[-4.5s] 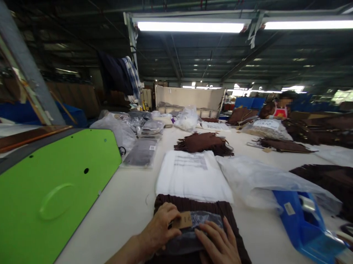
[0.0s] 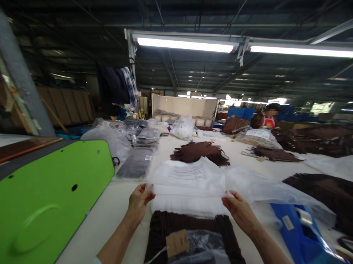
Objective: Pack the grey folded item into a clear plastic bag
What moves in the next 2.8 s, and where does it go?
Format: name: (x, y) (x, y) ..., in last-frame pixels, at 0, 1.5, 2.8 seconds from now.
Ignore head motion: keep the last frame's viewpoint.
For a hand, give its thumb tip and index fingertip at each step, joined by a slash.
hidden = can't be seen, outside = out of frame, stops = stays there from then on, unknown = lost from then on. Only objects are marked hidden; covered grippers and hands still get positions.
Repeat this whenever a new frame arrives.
dark fringed folded pouch with tag: (194, 243) (194, 243) (193, 261)
clear plastic bag with printed text: (189, 182) (193, 193) (192, 209)
left hand: (154, 187)/(148, 187) (158, 215)/(156, 206) (148, 235)/(150, 231)

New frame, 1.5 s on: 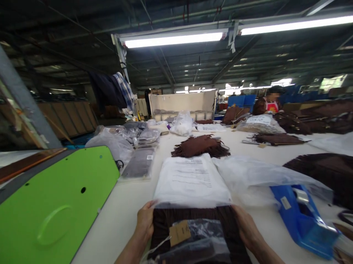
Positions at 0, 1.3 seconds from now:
clear plastic bag with printed text: (192, 185) (192, 199)
left hand: (161, 207)/(159, 199) (153, 225)/(156, 222)
right hand: (231, 205)/(227, 209) (241, 230)/(240, 232)

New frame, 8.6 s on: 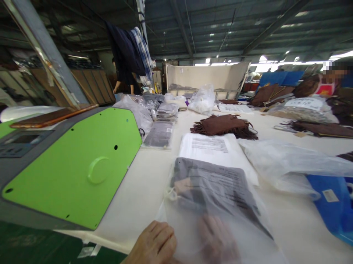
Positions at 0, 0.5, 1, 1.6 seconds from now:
left hand: (172, 243)/(177, 239) (175, 237)/(177, 236) (172, 216)/(179, 216) (152, 208)/(171, 210)

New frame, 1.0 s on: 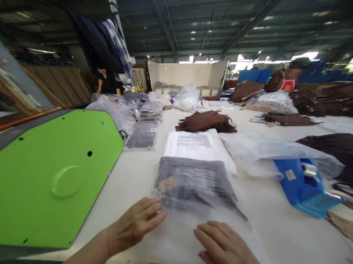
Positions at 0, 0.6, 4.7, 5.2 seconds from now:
left hand: (155, 217)/(163, 215) (135, 212)/(155, 211) (117, 241)/(133, 221) (143, 217)/(155, 212)
right hand: (209, 254)/(201, 237) (270, 238)/(248, 222) unknown

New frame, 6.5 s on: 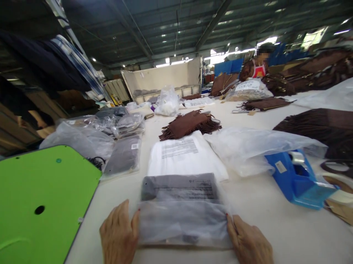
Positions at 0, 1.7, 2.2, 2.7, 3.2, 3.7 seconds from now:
clear plastic bag with printed text: (181, 213) (178, 206) (178, 206) (182, 212) (173, 203) (173, 209)

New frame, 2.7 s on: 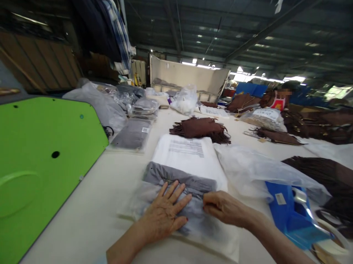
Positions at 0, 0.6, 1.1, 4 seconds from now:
dark fringed folded pouch with tag: (178, 198) (178, 198) (176, 199) (168, 199)
clear plastic bag with printed text: (179, 204) (173, 193) (170, 199) (170, 201)
left hand: (182, 218)/(191, 197) (183, 212)/(190, 196) (159, 199)/(163, 184) (137, 186)/(135, 190)
right hand: (206, 207)/(209, 216) (219, 194)/(217, 193) (199, 217)/(199, 198) (168, 213)/(175, 222)

